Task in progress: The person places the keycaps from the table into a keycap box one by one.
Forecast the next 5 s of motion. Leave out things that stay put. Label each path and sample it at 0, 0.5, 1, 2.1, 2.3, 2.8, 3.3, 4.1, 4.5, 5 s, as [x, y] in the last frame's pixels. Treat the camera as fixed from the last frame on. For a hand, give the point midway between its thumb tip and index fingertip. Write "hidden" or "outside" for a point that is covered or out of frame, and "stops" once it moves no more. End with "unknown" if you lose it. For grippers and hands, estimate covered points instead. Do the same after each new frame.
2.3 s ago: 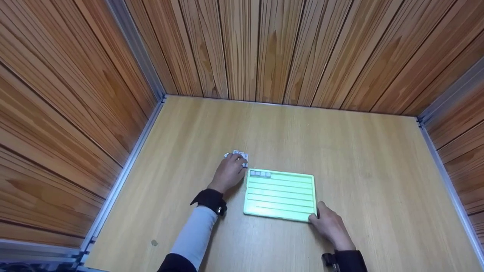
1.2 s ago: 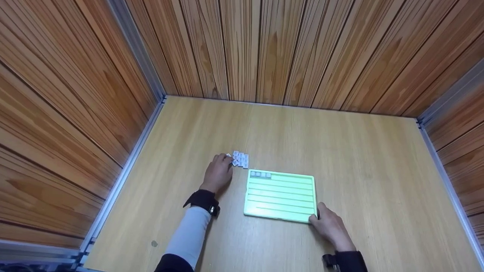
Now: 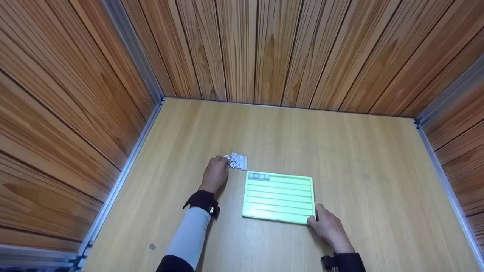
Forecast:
small white keycap: hidden hidden [228, 164] [232, 165] [233, 165] [237, 163] [242, 165] [256, 169] [267, 174] [272, 176]
left hand: [231, 166] [232, 166] [234, 166] [238, 166] [240, 166] [243, 164] [248, 166] [262, 170] [272, 175] [277, 176]

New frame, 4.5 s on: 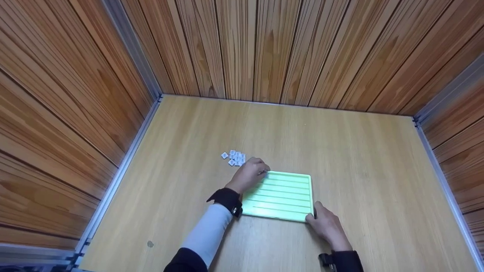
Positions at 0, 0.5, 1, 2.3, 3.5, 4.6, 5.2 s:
left hand: [271, 172] [275, 174] [276, 175] [275, 176] [264, 166] [237, 158] [232, 156]

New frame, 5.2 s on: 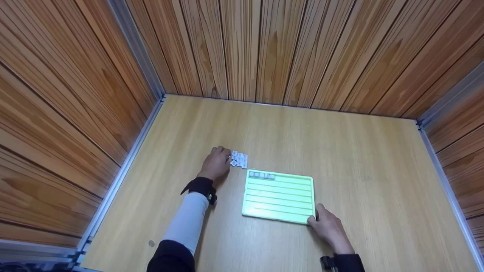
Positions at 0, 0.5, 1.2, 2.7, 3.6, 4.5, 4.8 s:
small white keycap: hidden hidden hidden [244, 163] [262, 168] [280, 175] [280, 176]
left hand: [234, 157] [233, 156] [233, 158] [250, 165] [268, 170] [283, 176] [283, 177]

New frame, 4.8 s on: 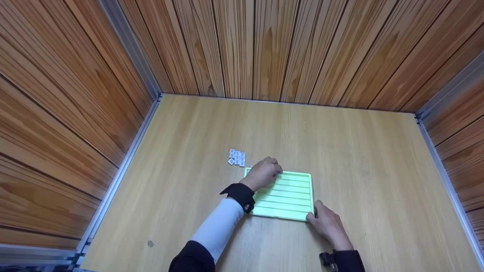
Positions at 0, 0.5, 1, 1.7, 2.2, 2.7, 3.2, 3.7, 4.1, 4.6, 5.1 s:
left hand: [281, 174] [281, 176] [280, 176] [281, 177] [277, 174] [264, 168] [245, 163] [237, 163] stops

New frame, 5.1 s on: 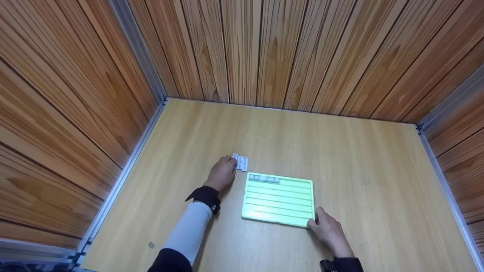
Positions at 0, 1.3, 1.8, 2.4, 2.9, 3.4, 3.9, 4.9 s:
small white keycap: hidden [233, 168] [236, 168] [241, 168] [247, 170] [257, 171] [270, 173] [284, 179]
left hand: [238, 167] [238, 169] [240, 170] [246, 170] [253, 171] [263, 172] [276, 175] [287, 180]

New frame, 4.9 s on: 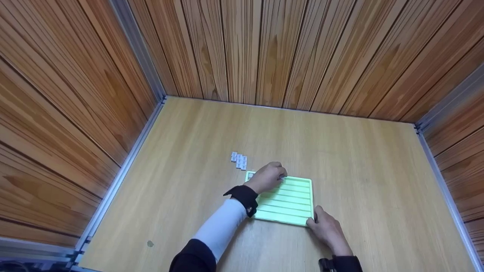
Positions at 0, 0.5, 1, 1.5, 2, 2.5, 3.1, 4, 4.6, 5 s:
left hand: [286, 179] [285, 180] [285, 181] [286, 182] [284, 178] [275, 171] [259, 164] [238, 160] stops

